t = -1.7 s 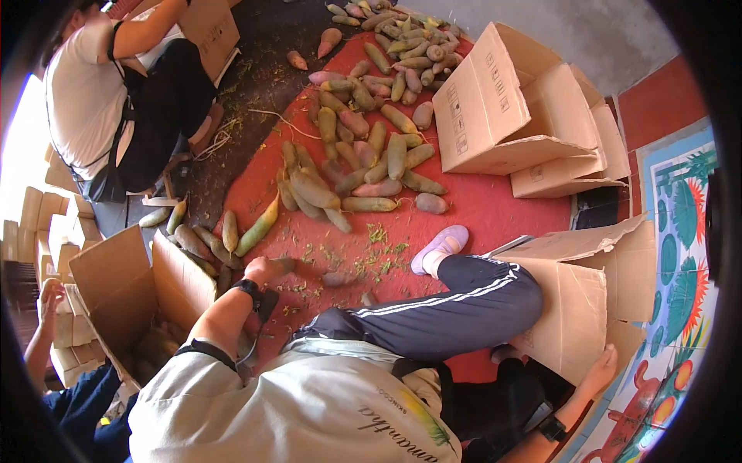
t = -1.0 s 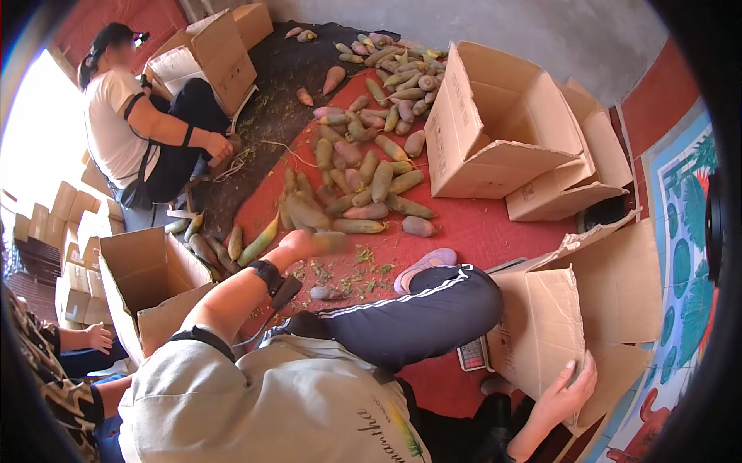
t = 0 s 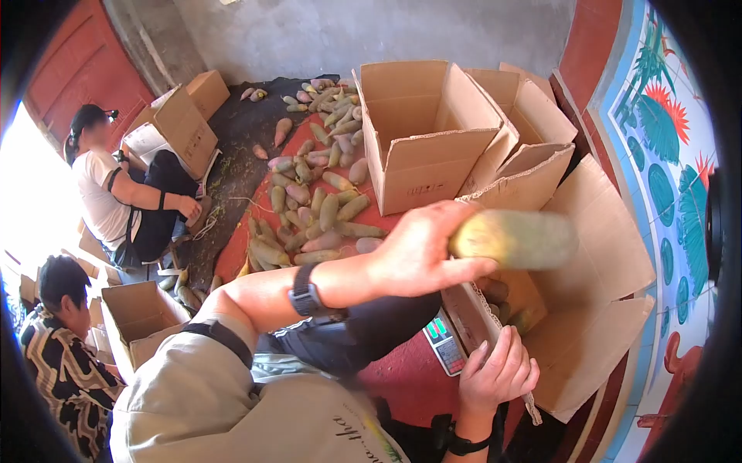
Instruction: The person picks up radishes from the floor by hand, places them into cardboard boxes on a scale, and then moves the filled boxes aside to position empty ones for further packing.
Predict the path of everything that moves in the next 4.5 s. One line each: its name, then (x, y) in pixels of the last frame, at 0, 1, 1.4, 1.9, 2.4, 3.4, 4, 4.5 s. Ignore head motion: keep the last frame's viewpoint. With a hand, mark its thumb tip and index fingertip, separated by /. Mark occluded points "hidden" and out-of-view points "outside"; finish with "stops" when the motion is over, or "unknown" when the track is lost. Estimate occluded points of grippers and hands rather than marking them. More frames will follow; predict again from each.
left hand: (488, 267)/(483, 220) (443, 297)/(458, 255) (441, 293)/(454, 249) (431, 285)/(444, 241) (425, 281)/(439, 237) (412, 273)/(420, 231) (395, 263)/(399, 223) (339, 229)/(337, 203)
right hand: (494, 345)/(513, 329) (507, 333)/(525, 319) (510, 331)/(528, 316) (511, 328)/(530, 315) (514, 326)/(532, 313) (510, 331)/(530, 314) (474, 345)/(490, 329) (482, 375)/(492, 363)

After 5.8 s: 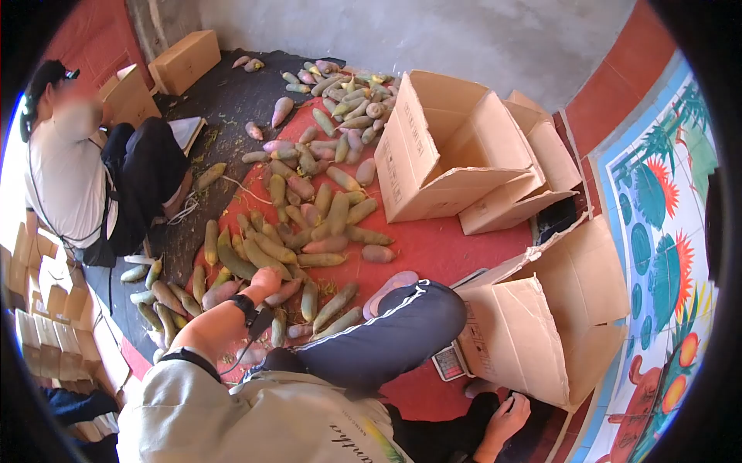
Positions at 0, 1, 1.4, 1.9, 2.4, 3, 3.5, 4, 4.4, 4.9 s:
green radish with yellow end: (270, 273) (604, 277) (595, 328) hidden hidden hidden hidden hidden hidden hidden
long olive-green radish: hidden hidden hidden hidden hidden hidden hidden hidden (303, 259) (401, 235)
left hand: (284, 282)/(277, 279) (621, 182)/(609, 210) (619, 301)/(604, 316) (544, 317)/(547, 314) (363, 264)/(369, 257) (271, 306)/(269, 302) (288, 288)/(295, 275) (284, 283)/(286, 277) (308, 253)/(304, 239) (382, 212)/(378, 206)

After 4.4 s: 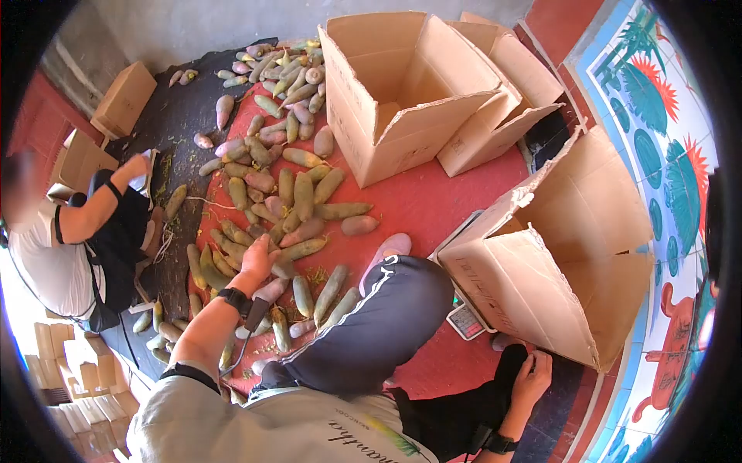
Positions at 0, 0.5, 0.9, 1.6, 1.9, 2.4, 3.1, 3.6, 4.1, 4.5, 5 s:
long olive-green radish: (275, 260) (350, 214) (572, 194) hidden hidden hidden hidden hidden hidden hidden hidden
left hand: (277, 253)/(269, 239) (316, 196)/(311, 190) (539, 176)/(542, 144) (485, 250)/(490, 213) (481, 267)/(491, 230) (483, 267)/(492, 235) (479, 267)/(487, 236) (480, 266)/(489, 238) (487, 271)/(496, 241) unknown
right hand: (534, 357)/(535, 354) (541, 364)/(543, 361) (543, 368)/(546, 365) (545, 372)/(546, 369) (545, 371)/(546, 368) (543, 370)/(544, 367) (542, 370)/(544, 366) (539, 369)/(541, 366) (539, 369)/(540, 367) (539, 367)/(539, 366) (536, 364)/(537, 362)

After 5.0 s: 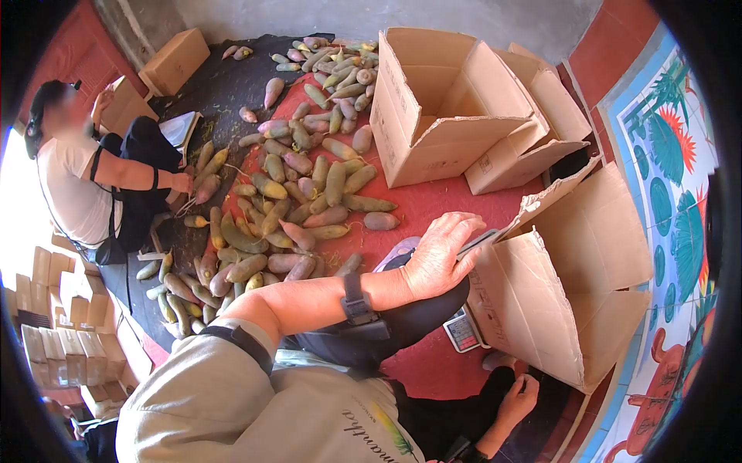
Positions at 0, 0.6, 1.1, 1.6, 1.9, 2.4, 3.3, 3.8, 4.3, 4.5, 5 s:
left hand: (474, 251)/(481, 225) (452, 233)/(457, 212) (334, 241)/(343, 220) (297, 268)/(304, 262) (295, 276)/(301, 273) (287, 287)/(288, 282) (293, 279)/(292, 273) (301, 286)/(307, 278) (307, 276)/(317, 267) (306, 271)/(311, 262) (295, 257)/(291, 241)

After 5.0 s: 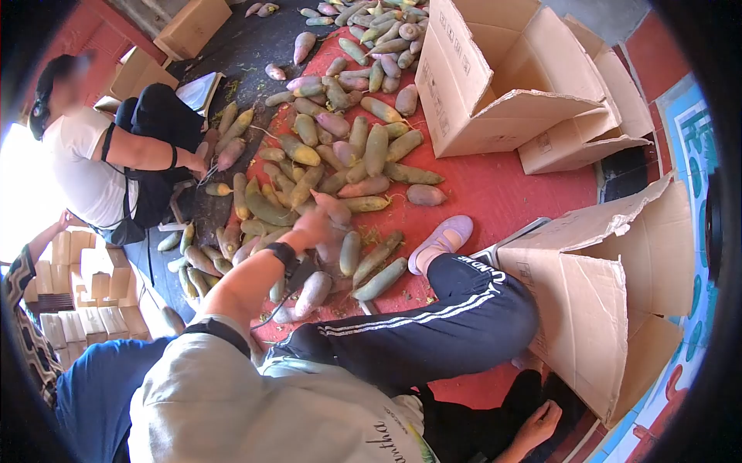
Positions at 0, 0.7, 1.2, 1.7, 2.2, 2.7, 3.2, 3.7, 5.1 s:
slender pale green radish: (380, 280) (380, 280) (380, 280) (380, 280) (380, 280) (385, 278) (383, 269) (364, 232) hidden
left hand: (328, 235)/(324, 216) (331, 283)/(334, 270) (319, 302)/(342, 288) (342, 306)/(360, 292) (360, 307)/(365, 289) (368, 297)/(364, 286) (377, 287)/(363, 275) (352, 232)/(355, 221) (622, 289)/(629, 272)

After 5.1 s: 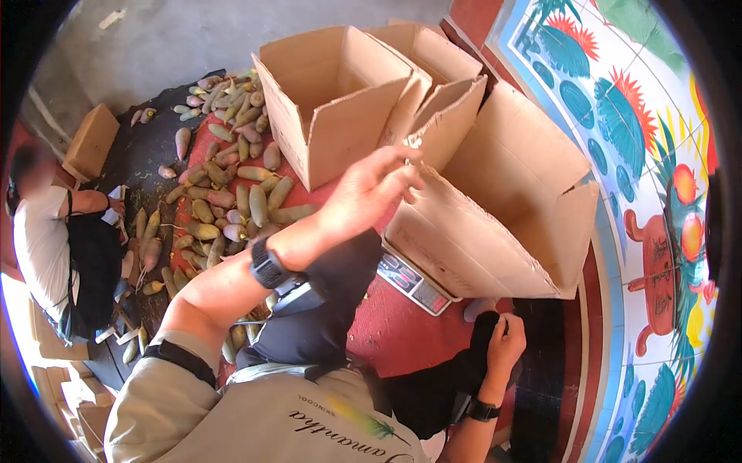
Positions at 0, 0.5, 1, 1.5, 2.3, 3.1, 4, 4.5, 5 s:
left hand: (408, 171)/(419, 160) (368, 205)/(370, 184) (310, 196)/(312, 184) (270, 240)/(273, 232) (262, 229)/(257, 229) (235, 114)/(240, 128) (276, 286)/(274, 287) (286, 299)/(279, 300) (284, 286)/(279, 287)
right hand: (505, 318)/(505, 317) (504, 316)/(505, 314) (501, 315)/(503, 313) (502, 316)/(504, 314) (503, 330)/(506, 331) (508, 325)/(509, 327) (503, 327)/(505, 328) (502, 323)/(505, 324) (519, 327)/(522, 330)

